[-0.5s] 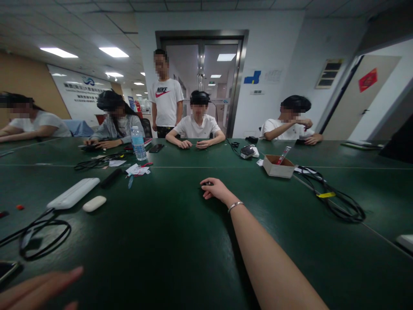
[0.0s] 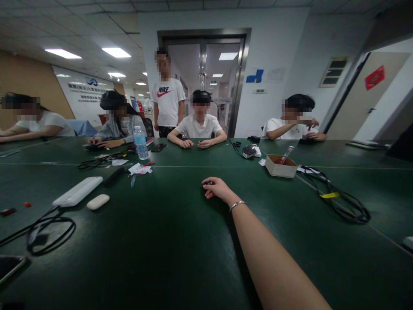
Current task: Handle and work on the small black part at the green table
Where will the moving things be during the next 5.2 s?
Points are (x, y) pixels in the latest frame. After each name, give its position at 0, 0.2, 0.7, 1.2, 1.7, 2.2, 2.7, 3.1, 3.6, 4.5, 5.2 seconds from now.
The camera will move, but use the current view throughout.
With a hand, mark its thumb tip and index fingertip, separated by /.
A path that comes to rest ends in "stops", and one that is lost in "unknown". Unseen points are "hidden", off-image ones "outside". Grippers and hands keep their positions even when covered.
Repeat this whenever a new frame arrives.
right hand: (203, 187)/(202, 183) (203, 187)/(201, 183) (204, 189)/(202, 183) (206, 189)/(201, 182) (205, 188)/(200, 184) (204, 188)/(202, 184) (202, 183)/(201, 180) (203, 184)/(202, 180) (207, 179)/(206, 175) stops

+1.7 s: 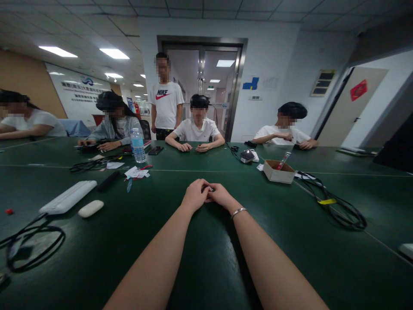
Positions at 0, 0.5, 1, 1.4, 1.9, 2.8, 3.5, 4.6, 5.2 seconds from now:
left hand: (208, 188)/(210, 187) (203, 187)/(206, 183) (204, 184)/(204, 178) (202, 184)/(201, 179) (200, 183)/(200, 180) (199, 182)/(200, 182) (199, 180)/(199, 187) (200, 181)/(201, 183) (199, 182)/(201, 180)
right hand: (205, 193)/(200, 190) (203, 194)/(201, 189) (201, 189)/(201, 186) (203, 189)/(202, 185) (207, 184)/(206, 181) (208, 185)/(208, 180) (207, 184)/(207, 181) (207, 181)/(208, 186) (207, 183)/(207, 186)

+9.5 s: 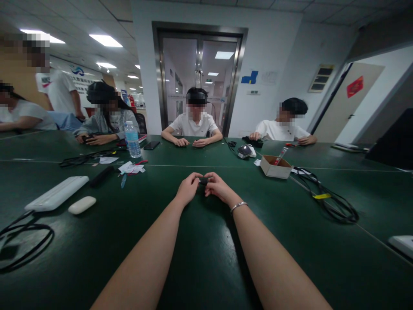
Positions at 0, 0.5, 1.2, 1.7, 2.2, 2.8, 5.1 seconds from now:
left hand: (197, 179)/(202, 177) (197, 179)/(202, 178) (198, 178)/(201, 178) (197, 176)/(200, 179) (198, 178)/(201, 178) (199, 179)/(201, 177) (209, 186)/(207, 188)

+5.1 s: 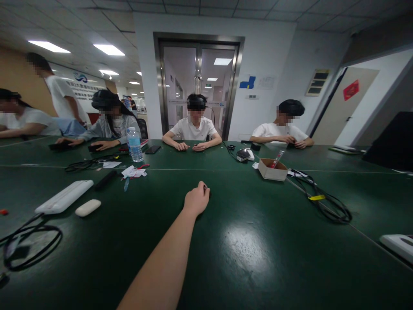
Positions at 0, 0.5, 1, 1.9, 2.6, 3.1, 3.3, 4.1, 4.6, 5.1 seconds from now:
left hand: (208, 188)/(207, 190) (207, 189)/(207, 190) (203, 185)/(204, 184) (200, 180)/(199, 183) (200, 182)/(198, 180) (198, 182)/(197, 182) (198, 182)/(197, 182) (198, 182)/(197, 184) (198, 182)/(196, 179) (196, 182)/(195, 178)

